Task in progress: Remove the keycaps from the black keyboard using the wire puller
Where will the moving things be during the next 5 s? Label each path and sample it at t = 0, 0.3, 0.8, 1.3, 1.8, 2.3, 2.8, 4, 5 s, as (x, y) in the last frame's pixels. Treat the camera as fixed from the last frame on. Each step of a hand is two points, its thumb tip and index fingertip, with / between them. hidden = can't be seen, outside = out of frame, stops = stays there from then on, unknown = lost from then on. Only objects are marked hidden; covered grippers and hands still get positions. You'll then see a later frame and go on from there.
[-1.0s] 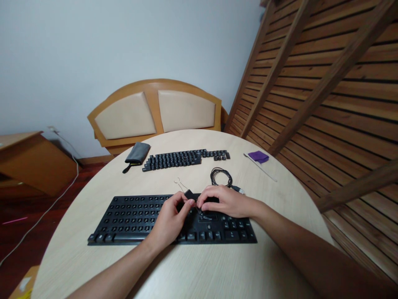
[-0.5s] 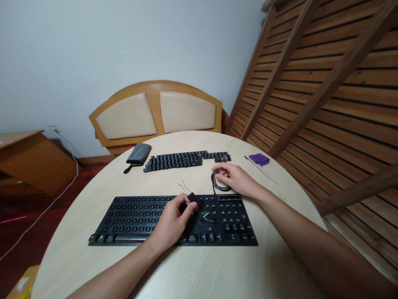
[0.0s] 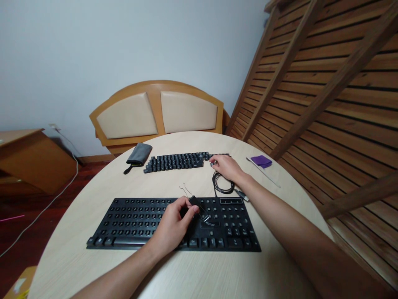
wire keycap puller with black handle: (194, 201) (194, 201) (194, 201) (194, 201) (194, 202) (194, 202) (194, 202) (190, 201) (206, 219)
black keyboard: (175, 223) (175, 223) (175, 223) (175, 223) (175, 223) (175, 223) (175, 223) (167, 225) (162, 229)
left hand: (197, 205)/(193, 213) (196, 205)/(193, 214) (197, 205)/(193, 213) (197, 206)/(193, 214) (197, 205)/(193, 214) (197, 206)/(194, 214) (197, 206)/(193, 214) (194, 203)/(191, 213) (207, 226)/(204, 233)
right hand: (215, 165)/(210, 163) (214, 166)/(209, 163) (213, 166)/(210, 164) (219, 165)/(217, 160) (219, 164)/(218, 161) (221, 164)/(220, 157) (228, 163)/(228, 160) (216, 226)/(206, 200) (225, 250)/(213, 227)

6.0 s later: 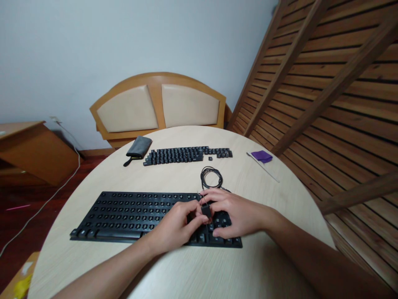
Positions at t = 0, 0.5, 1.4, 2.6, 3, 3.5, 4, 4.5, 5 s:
wire keycap puller with black handle: (206, 211) (198, 199) (195, 194) stops
black keycap: hidden (208, 214) (204, 209) (220, 157) stops
left hand: (206, 215)/(201, 224) (200, 204)/(196, 210) (198, 200)/(194, 208) stops
right hand: (217, 239)/(212, 225) (212, 219)/(207, 211) (205, 210)/(202, 210) (222, 161)/(219, 157) (221, 160)/(219, 156) (222, 160)/(219, 156) (221, 160)/(218, 156) (224, 161)/(223, 159) (225, 159)/(223, 158)

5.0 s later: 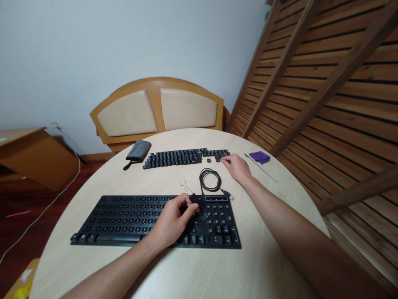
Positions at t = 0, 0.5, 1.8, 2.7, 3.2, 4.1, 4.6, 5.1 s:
wire keycap puller with black handle: (193, 199) (193, 199) (198, 204) (206, 220) (205, 217) (202, 214) (205, 219) (207, 224)
left hand: (196, 204)/(193, 212) (196, 204)/(192, 211) (201, 208)/(199, 216) (207, 225)/(212, 226) (207, 224)/(209, 226) (205, 220)/(208, 224) (206, 225)/(204, 229) (208, 231)/(203, 236)
right hand: (223, 161)/(221, 160) (227, 162)/(226, 162) (211, 201)/(208, 197) (221, 234)/(214, 227) (219, 241)/(214, 229) (217, 240)/(214, 231) (217, 237)/(213, 232) (217, 240)/(214, 229)

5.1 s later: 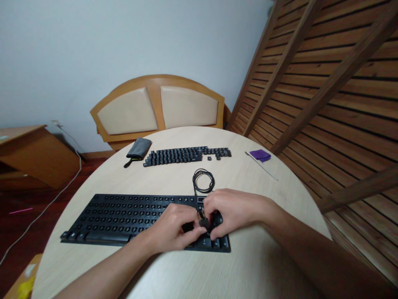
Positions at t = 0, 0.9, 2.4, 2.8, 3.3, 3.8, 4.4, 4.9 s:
wire keycap puller with black handle: (204, 223) (201, 212) (187, 190) (185, 190) (188, 192) (187, 192) (186, 191) (183, 190)
black keycap: hidden (207, 232) (200, 200) (198, 198) (200, 200) (199, 199) (198, 198) (197, 195)
left hand: (204, 230)/(199, 235) (203, 217)/(199, 225) (192, 194)/(189, 202) (192, 193)/(191, 199) (193, 196)/(193, 201) (192, 195)/(192, 199) stops
right hand: (213, 239)/(210, 228) (213, 240)/(210, 228) (202, 209)/(195, 196) (203, 203)/(194, 189) (199, 209)/(193, 192) (199, 209)/(191, 189) (201, 207)/(189, 185) (199, 202)/(194, 187)

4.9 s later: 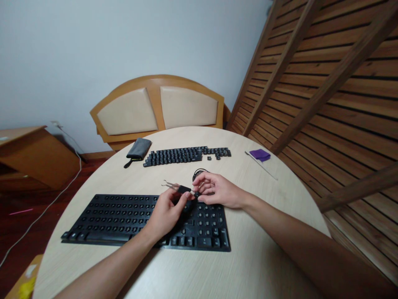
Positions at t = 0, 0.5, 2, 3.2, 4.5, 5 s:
wire keycap puller with black handle: (183, 190) (182, 189) (187, 191) (193, 201) (196, 207) (201, 208)
black keycap: (197, 195) (196, 195) (223, 159) stops
left hand: (191, 192)/(192, 197) (190, 191)/(189, 196) (193, 193)/(192, 199) (198, 206)/(201, 208) (200, 211)/(202, 217) (204, 215)/(205, 219)
right hand: (199, 202)/(194, 187) (196, 200)/(191, 195) (226, 162)/(224, 162) (222, 168)/(221, 169) (214, 216)/(212, 211) (217, 230)/(211, 222)

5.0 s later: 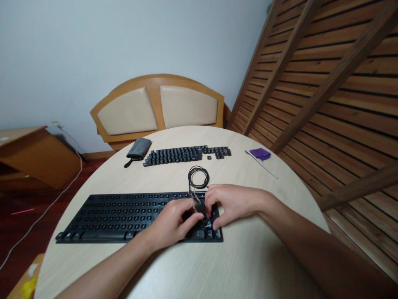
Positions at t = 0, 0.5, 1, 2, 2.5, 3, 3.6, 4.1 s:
wire keycap puller with black handle: (200, 208) (206, 222) (202, 207) (191, 191) (190, 190) (187, 189) stops
black keycap: (208, 224) (207, 224) (206, 223) (201, 206) (201, 205) (199, 202) stops
left hand: (203, 214)/(204, 218) (207, 227)/(206, 230) (204, 212)/(200, 221) (195, 197)/(191, 205) (194, 195)/(191, 203) (192, 194)/(190, 202) stops
right hand: (216, 230)/(210, 222) (215, 231)/(210, 224) (211, 231)/(211, 220) (208, 212)/(199, 201) (203, 213)/(198, 195) (201, 208)/(200, 198) (198, 207)/(193, 203) (199, 207)/(197, 205)

